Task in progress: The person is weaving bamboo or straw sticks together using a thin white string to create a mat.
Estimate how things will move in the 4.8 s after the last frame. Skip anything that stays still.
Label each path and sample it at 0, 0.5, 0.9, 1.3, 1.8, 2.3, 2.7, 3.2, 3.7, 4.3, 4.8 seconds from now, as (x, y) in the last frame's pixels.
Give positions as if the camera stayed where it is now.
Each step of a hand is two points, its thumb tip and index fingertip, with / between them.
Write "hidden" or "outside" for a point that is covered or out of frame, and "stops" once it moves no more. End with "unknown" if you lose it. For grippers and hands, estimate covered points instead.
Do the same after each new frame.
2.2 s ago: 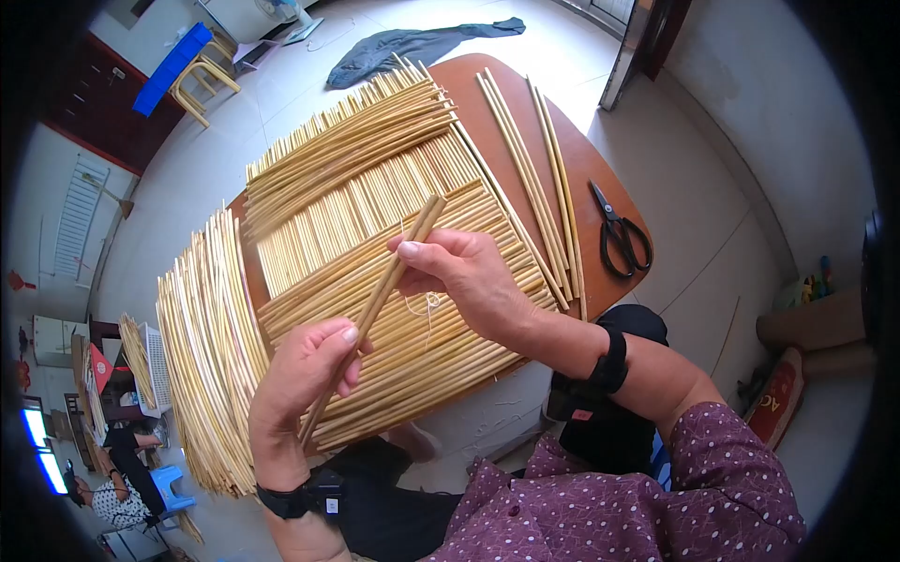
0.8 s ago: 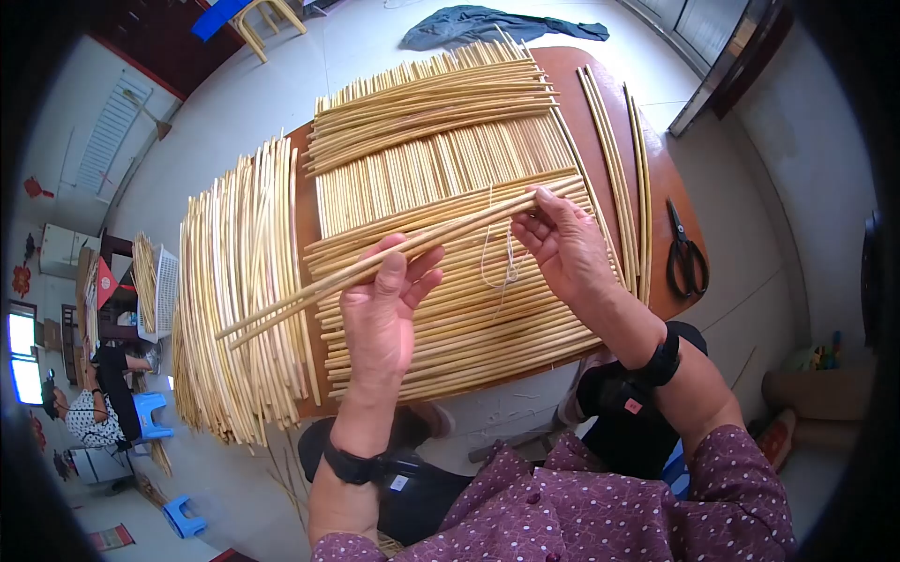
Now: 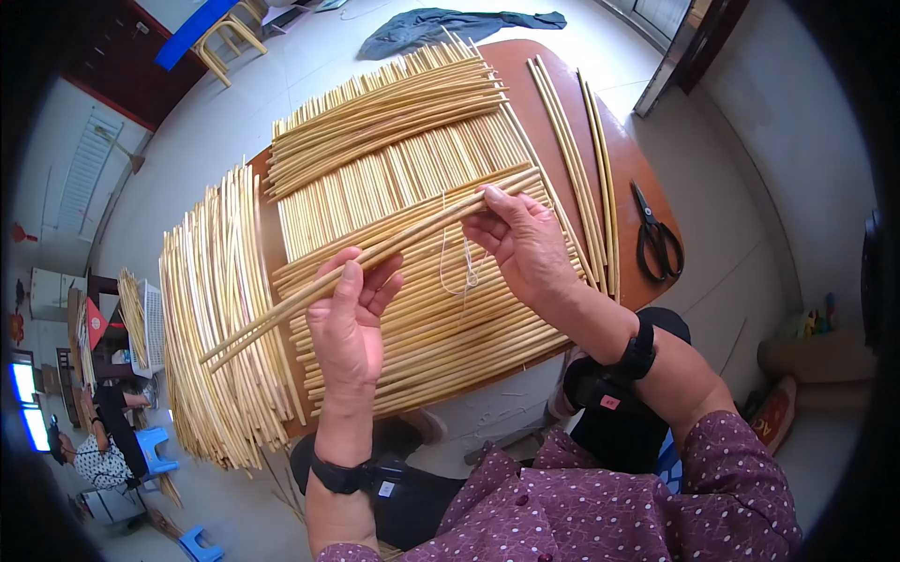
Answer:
pair of straw sticks: (374, 254) (374, 257) (366, 256) (342, 258) (345, 263) (372, 254) (388, 249) (394, 244) (373, 253) (379, 252) (385, 252)
left hand: (351, 267)/(357, 249) (345, 264)/(352, 256) (331, 263)/(345, 256) (298, 267)/(313, 260) (292, 278)/(302, 266) (308, 273)/(313, 264) (317, 272)/(316, 264) (325, 270)/(322, 262) (333, 271)/(333, 259) stops

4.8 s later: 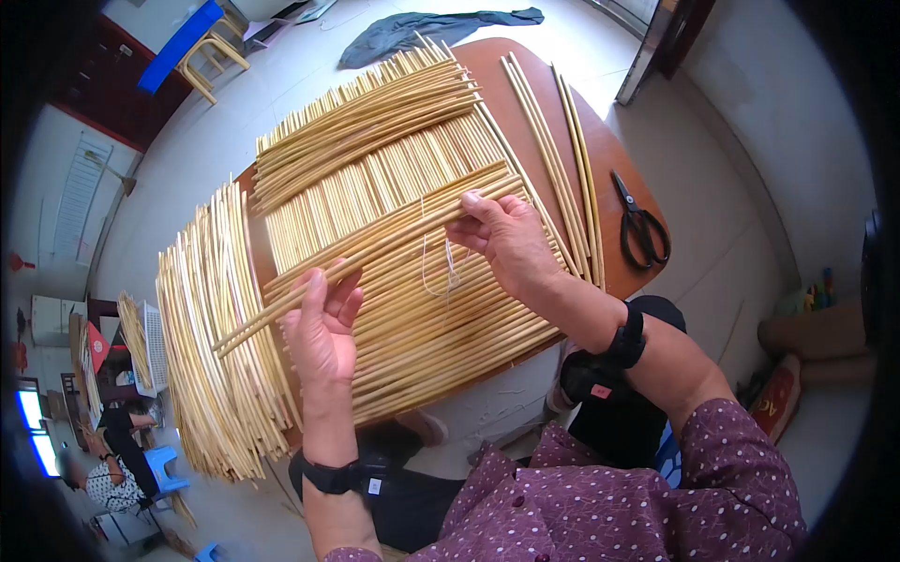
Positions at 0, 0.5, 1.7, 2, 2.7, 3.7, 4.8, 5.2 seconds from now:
pair of straw sticks: (363, 259) (358, 264) (356, 265) (356, 260) (348, 275) (356, 271) (351, 267) (344, 270)
left hand: (316, 276)/(319, 267) (326, 271)/(333, 266) (373, 291)/(360, 278) (329, 288)/(305, 259) (318, 269)/(346, 266) (329, 277)/(337, 267) (324, 277)/(342, 277) (327, 279)/(330, 267)

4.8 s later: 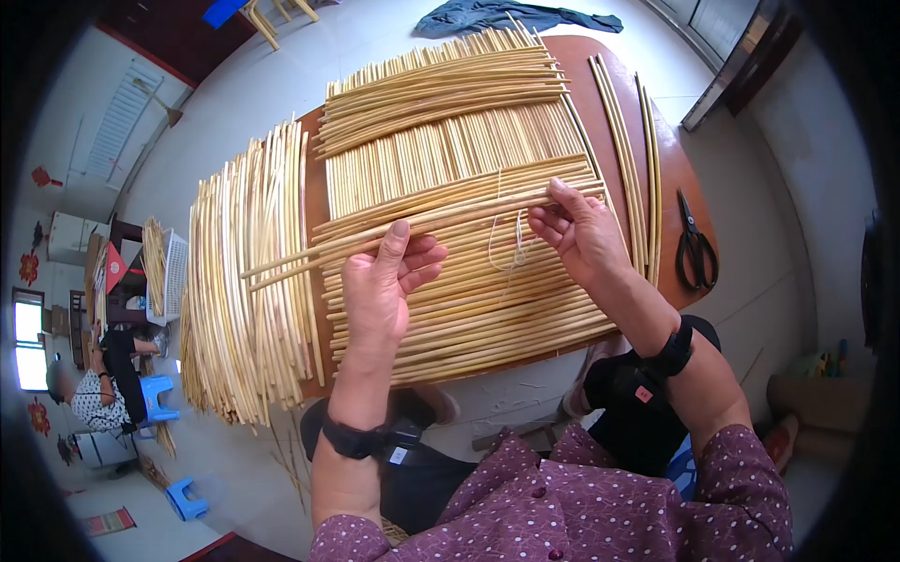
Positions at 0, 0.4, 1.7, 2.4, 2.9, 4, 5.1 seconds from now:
pair of straw sticks: (426, 222) (418, 223) (422, 223) (430, 218) (455, 210) (479, 220) (476, 158)
left hand: (399, 225)/(414, 230) (402, 227)/(405, 217) (386, 224)/(396, 219) (364, 225)/(375, 222) (367, 221)/(379, 223) (482, 229)/(495, 201) (488, 162)/(496, 148)
right hand: (557, 183)/(554, 194) (553, 186)/(549, 193) (548, 183)/(539, 191) (546, 183)/(538, 190) (555, 179)/(547, 185) (550, 182)/(537, 190) (539, 213)/(544, 198)

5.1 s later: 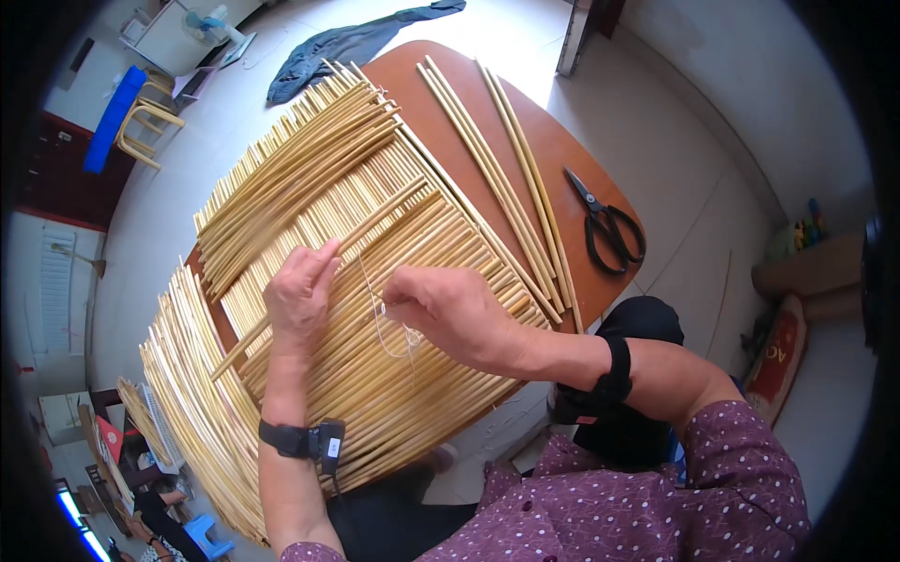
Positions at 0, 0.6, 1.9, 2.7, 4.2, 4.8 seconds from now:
pair of straw sticks: (323, 263) (334, 250) (329, 257) (315, 339) (316, 361) (320, 363)
thin white string with needle: (394, 326) (396, 314) (402, 323) (390, 346) (370, 320) (369, 318)
left hand: (337, 259)/(338, 241) (348, 254)/(350, 233) (351, 250)/(347, 238) (325, 342)/(310, 318) (329, 359)/(306, 337) (335, 358)/(313, 339)
right hand: (394, 308)/(394, 288) (408, 249)/(414, 241) (410, 242)/(416, 238) (374, 342)/(388, 332) (368, 368)/(355, 353) (370, 362)/(360, 349)

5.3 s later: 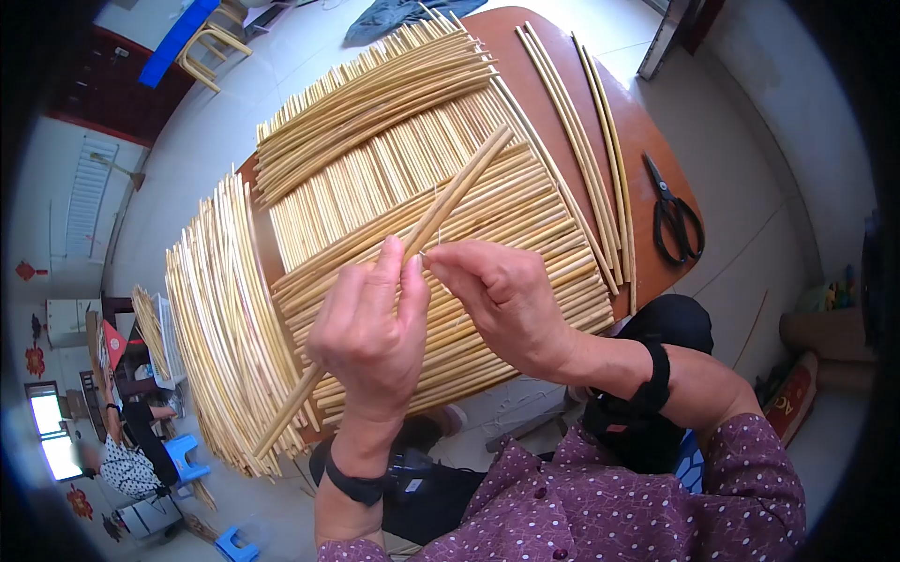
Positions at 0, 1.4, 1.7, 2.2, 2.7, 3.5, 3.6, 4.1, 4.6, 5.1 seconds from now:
pair of straw sticks: (387, 273) (414, 275) (409, 262) (411, 279) (400, 260) (358, 175) (359, 174) (380, 180) (386, 175) (390, 182)
thin white string with needle: (437, 242) (457, 297) (464, 300) (463, 301) (465, 285) (453, 243) (455, 243) (472, 68) (431, 128) (437, 101)
left hand: (408, 268)/(395, 238) (440, 281)/(428, 254) (438, 268)/(430, 241) (441, 273)/(437, 246) (426, 253)/(424, 228) (399, 145)/(391, 139) (399, 141)/(390, 137) (417, 168)/(413, 165) (417, 164)/(415, 160) (413, 170)/(413, 170)
right hand: (442, 273)/(439, 260) (471, 266)/(457, 268) (465, 230)/(456, 255) (462, 220)/(445, 245) (456, 218)/(451, 221) (391, 124)/(410, 121) (391, 125)/(409, 123) outside (421, 145)/(421, 147) (415, 83)/(425, 79)

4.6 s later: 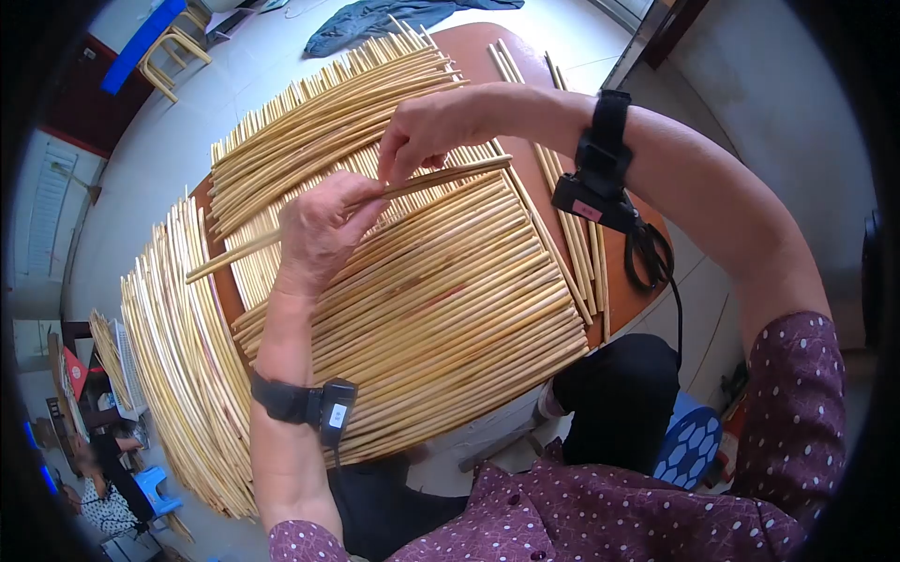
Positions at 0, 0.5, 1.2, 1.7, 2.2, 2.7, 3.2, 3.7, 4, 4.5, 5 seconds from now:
pair of straw sticks: (349, 205) (352, 211) (361, 222) stops
thin white string with needle: (401, 157) (407, 126) (426, 117) (426, 115) (403, 124) (428, 103) (409, 126) (457, 401) (437, 350) (385, 268) (385, 265)
left hand: (388, 200)/(385, 194) (382, 204)/(381, 203) (390, 215)/(387, 212) (390, 216)/(392, 207) (381, 218)/(397, 203) (381, 217)/(397, 201) (406, 227)/(391, 188) (427, 242)/(391, 194) (395, 224)/(371, 184) (334, 178)/(333, 156) (330, 179)/(330, 169)
right hand: (391, 177)/(389, 178) (385, 106)/(395, 101) (421, 55)/(428, 60) (401, 55)/(410, 64) (388, 38)/(384, 49) (384, 43)/(385, 54) (403, 64)/(410, 71) (500, 557)/(495, 542) (405, 497)/(408, 482) (389, 382)/(397, 373) (386, 380)/(392, 369)

